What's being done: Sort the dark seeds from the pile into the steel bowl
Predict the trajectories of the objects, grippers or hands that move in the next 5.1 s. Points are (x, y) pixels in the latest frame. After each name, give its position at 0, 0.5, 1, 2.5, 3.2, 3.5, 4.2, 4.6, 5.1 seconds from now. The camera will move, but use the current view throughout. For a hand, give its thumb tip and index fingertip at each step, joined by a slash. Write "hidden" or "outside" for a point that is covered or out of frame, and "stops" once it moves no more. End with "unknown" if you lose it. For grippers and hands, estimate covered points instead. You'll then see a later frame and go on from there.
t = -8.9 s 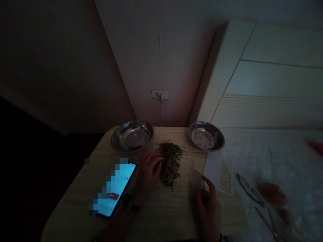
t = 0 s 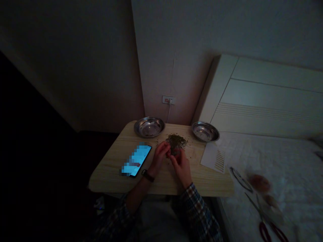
small clear plastic cup: (172, 148) (213, 107) (219, 121) (198, 156) (191, 160) (188, 167) stops
left hand: (171, 146)/(170, 148) (224, 212)/(219, 211) (227, 236)/outside (163, 149)/(164, 140) (178, 164)/(176, 145) stops
right hand: (171, 157)/(173, 153) (210, 110)/(208, 111) (217, 126)/(217, 127) (197, 161)/(198, 158) (194, 167)/(193, 162) (193, 175)/(190, 170) stops

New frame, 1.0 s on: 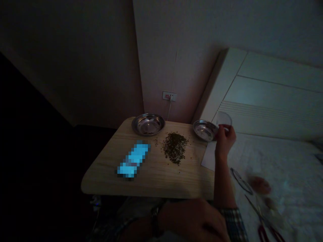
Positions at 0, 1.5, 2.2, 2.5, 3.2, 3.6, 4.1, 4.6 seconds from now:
small clear plastic cup: (224, 121) (199, 157) (191, 161) (188, 169) stops
left hand: outside (162, 148)/(164, 138) (177, 165)/(176, 145) stops
right hand: (222, 126)/(221, 127) (198, 162)/(198, 159) (194, 169)/(193, 163) (193, 176)/(190, 171) stops

